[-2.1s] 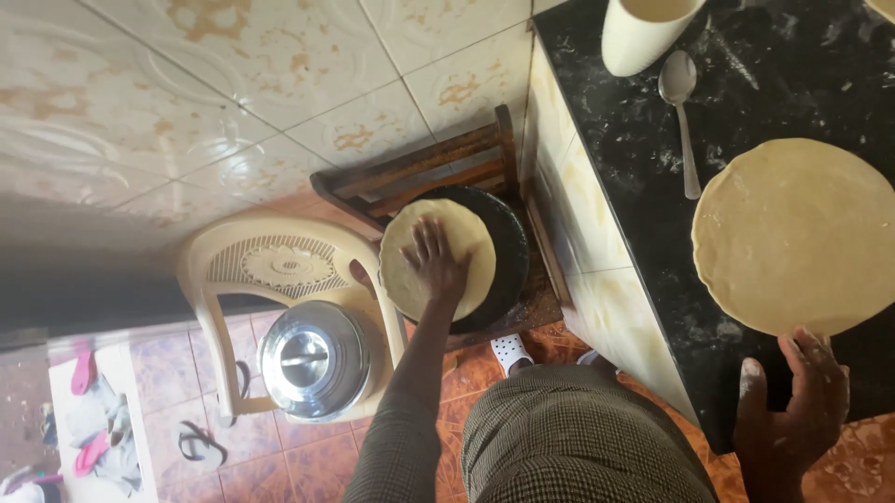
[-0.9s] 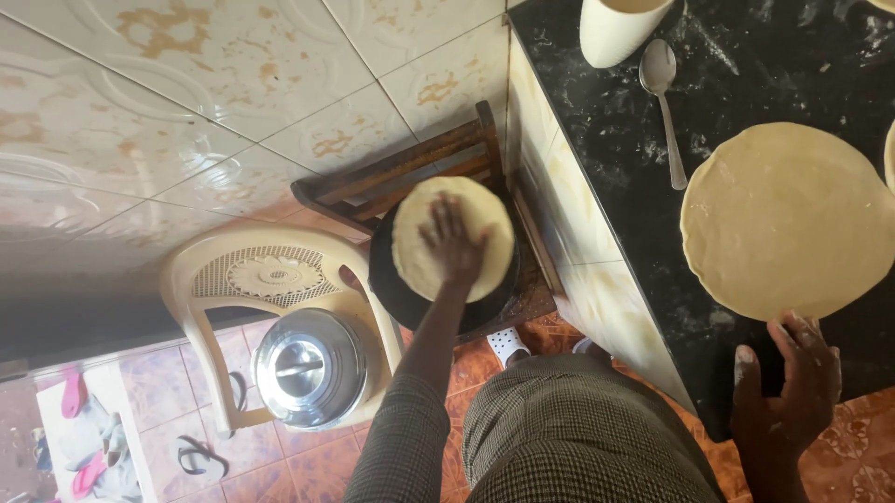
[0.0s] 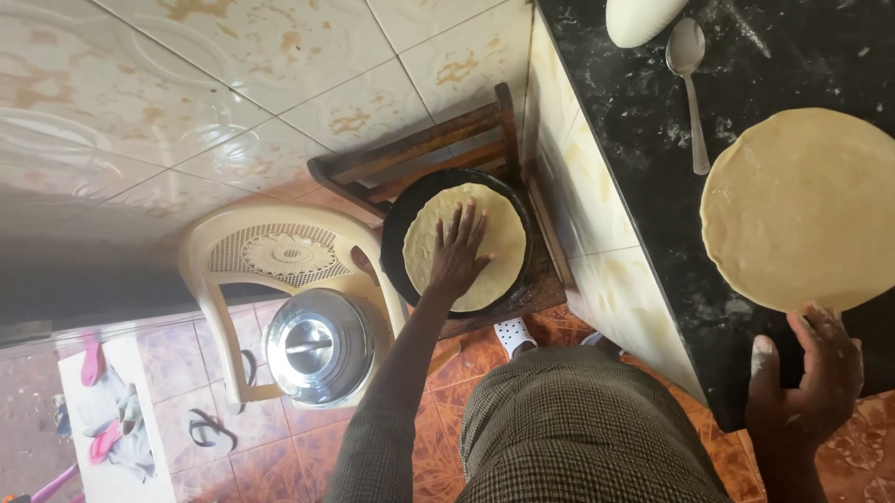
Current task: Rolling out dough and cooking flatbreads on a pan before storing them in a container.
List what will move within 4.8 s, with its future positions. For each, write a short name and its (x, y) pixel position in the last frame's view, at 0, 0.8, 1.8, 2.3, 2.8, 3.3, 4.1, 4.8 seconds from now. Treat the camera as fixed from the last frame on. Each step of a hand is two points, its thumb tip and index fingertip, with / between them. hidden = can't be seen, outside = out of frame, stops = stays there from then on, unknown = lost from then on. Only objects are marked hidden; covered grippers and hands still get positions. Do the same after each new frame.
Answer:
round flatbread with blistered surface: (464, 247) (474, 278) (469, 248) (456, 233) stops
left hand: (497, 257)/(486, 212) (470, 306)/(474, 293) (505, 279)/(486, 240) (489, 250)/(464, 205) (468, 267)/(481, 263) (489, 267)/(510, 253) (496, 241)/(512, 226) (495, 228)/(507, 206)

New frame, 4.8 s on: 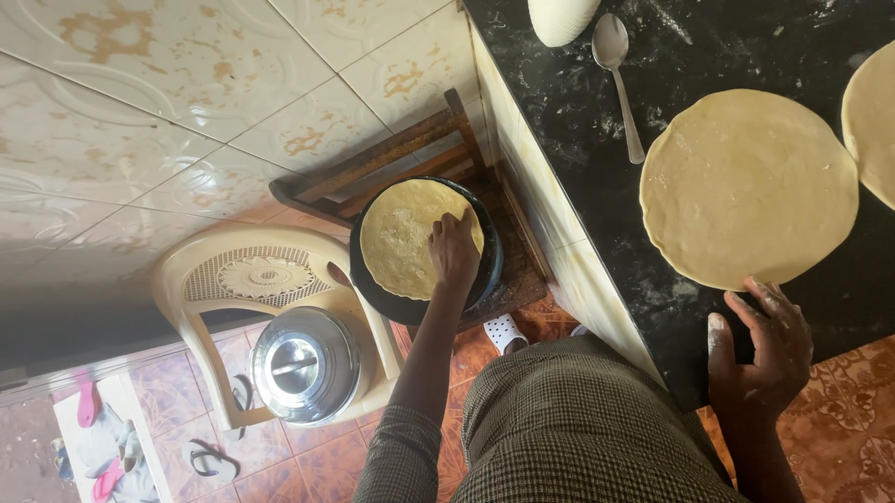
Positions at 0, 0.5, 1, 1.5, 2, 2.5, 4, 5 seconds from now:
metal spoon: (618, 82) (618, 82) (618, 82) (618, 82) (624, 102) (664, 48) (686, 195) (729, 219)
white mug: (562, 18) (562, 18) (562, 18) (562, 18) (562, 18) (562, 18) (637, 188) (598, 144)
left hand: (459, 231)/(467, 209) (455, 222)/(461, 199) (456, 223)/(402, 211) (462, 238)/(414, 215) (535, 267)/(487, 201) (443, 326)/(458, 331) (660, 219)/(611, 146) (608, 215)/(533, 149)
right hand: (723, 314)/(726, 299) (725, 311)/(728, 298) (724, 313)/(728, 300) (722, 310)/(727, 302) (633, 163)/(659, 131) (685, 83)/(687, 86) (745, 195)/(708, 208) (809, 253)/(777, 253)

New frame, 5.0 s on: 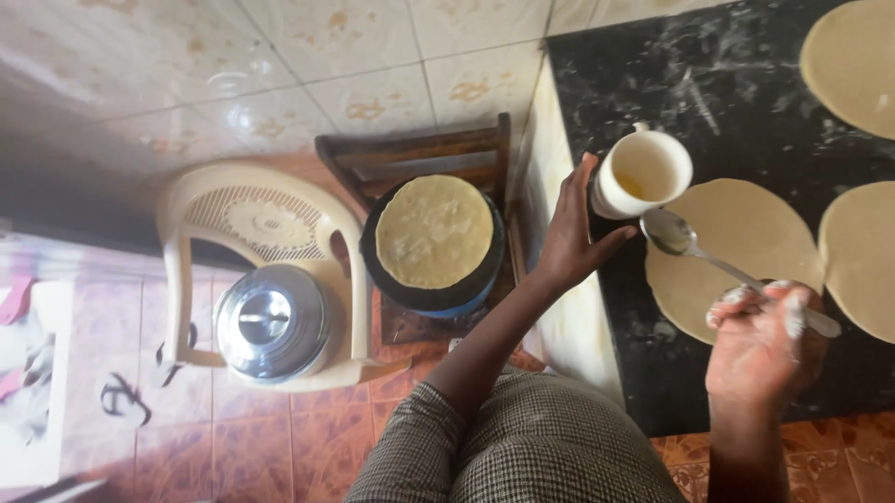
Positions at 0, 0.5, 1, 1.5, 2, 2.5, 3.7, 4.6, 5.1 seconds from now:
round flatbread with blistered surface: (435, 232) (435, 235) (424, 250) (420, 243) (406, 246) (400, 246) (446, 246) (428, 237) (424, 236)
metal spoon: (730, 270) (653, 284) (633, 291) (599, 284) (504, 267) (508, 275) (507, 271) (699, 203) (708, 193)
left hand: (635, 232)/(588, 159) (460, 255)/(424, 219) (471, 242)/(426, 215) (457, 265)/(428, 222) (437, 258)/(400, 234) (423, 270)/(401, 249) (491, 251)/(471, 236) (450, 274)/(454, 219) (462, 231)/(437, 204)
right hand: (798, 294)/(770, 294) (712, 303)/(685, 307) (691, 310)/(664, 314) (642, 304)/(624, 303) (505, 287)/(496, 271) (520, 279)/(509, 273) (509, 279)/(502, 271) (745, 209)/(717, 212) (773, 188)/(749, 196)

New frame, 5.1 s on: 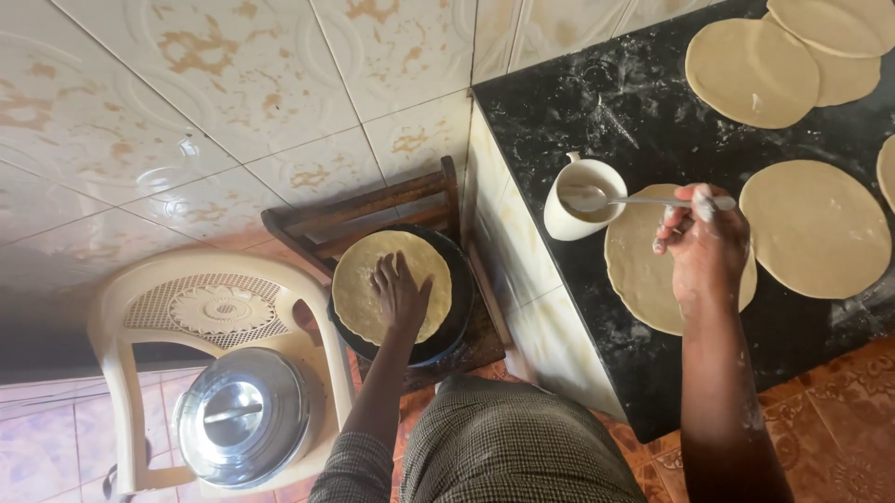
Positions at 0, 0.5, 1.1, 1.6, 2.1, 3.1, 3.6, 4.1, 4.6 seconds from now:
round flatbread with blistered surface: (393, 288) (385, 299) (386, 318) (381, 321) (406, 298) (407, 287) stops
metal spoon: (646, 200) (556, 240) (454, 270) (445, 299) (481, 312) (504, 306) (644, 215) (650, 195) (614, 241)
left hand: (430, 275)/(399, 253) (424, 323)/(406, 275) (420, 349)/(411, 299) (415, 304)/(385, 293) (430, 323)/(437, 289) (435, 310)/(420, 255) (470, 314)/(440, 279) (379, 429)/(366, 421) (384, 411)/(376, 413)
right hand: (700, 188)/(682, 198) (617, 232)/(600, 236) (471, 287)/(458, 281) (471, 290)/(459, 292) (507, 301)/(495, 303) (559, 317)/(538, 314) (690, 235)/(668, 233) (728, 181)/(712, 187) (700, 229)/(680, 238)

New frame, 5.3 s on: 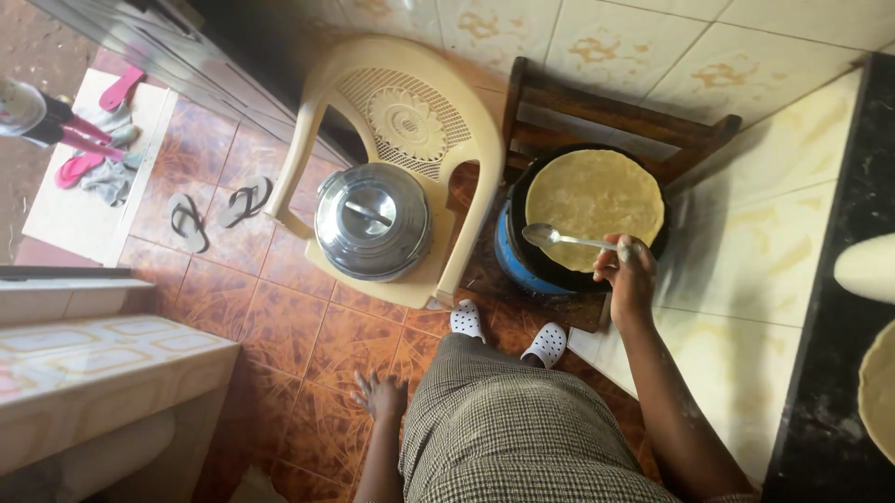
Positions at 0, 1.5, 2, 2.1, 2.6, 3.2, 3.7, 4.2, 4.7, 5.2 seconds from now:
round flatbread with blistered surface: (594, 210) (594, 210) (594, 216) (592, 215) (572, 218) (580, 216) (605, 229) (590, 222) stops
metal spoon: (576, 240) (687, 260) (715, 325) (744, 341) (756, 350) outside outside outside outside (842, 284)
left hand: (407, 380)/(399, 381) (424, 343)/(408, 335) (620, 232)/(597, 183) (612, 245)/(595, 186) (597, 240)/(588, 192) (577, 257)/(593, 219) (683, 258)/(684, 231) (527, 283)/(527, 267) (409, 370)/(428, 359) (424, 367)/(420, 367)
right hand: (625, 237)/(609, 241) (706, 292)/(704, 274) (777, 383)/(751, 350) (802, 410)/(776, 373) (825, 427)/(793, 383) outside outside outside outside outside/(891, 362)

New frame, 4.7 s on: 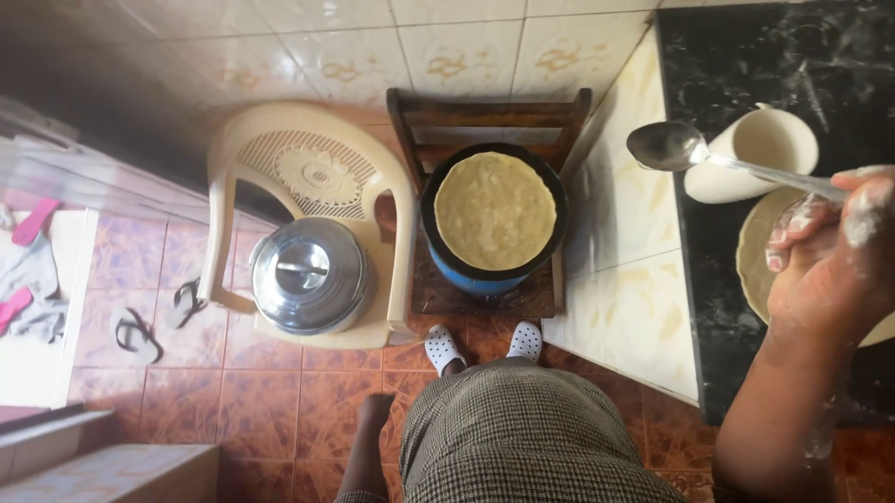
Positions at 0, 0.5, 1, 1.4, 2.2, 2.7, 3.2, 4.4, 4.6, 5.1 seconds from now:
metal spoon: (748, 169) (627, 179) (663, 201) (876, 191) (866, 189) (827, 163) (579, 181) (474, 210) (530, 188) (532, 156)
left hand: (382, 406)/(399, 389) (392, 397)/(391, 399) (446, 264)/(433, 248) (739, 216)/(715, 87) (779, 208)/(766, 115) (577, 279)/(578, 268) (413, 408)/(405, 410) (376, 438)/(381, 444) (355, 409)/(358, 407) (358, 376)/(360, 375)
right hand: (875, 186)/(836, 190) (696, 243)/(682, 230) (714, 246)/(700, 229) outside outside outside (632, 227)/(620, 204) (495, 209)/(489, 211) (546, 203)/(536, 196) (561, 177)/(559, 170)

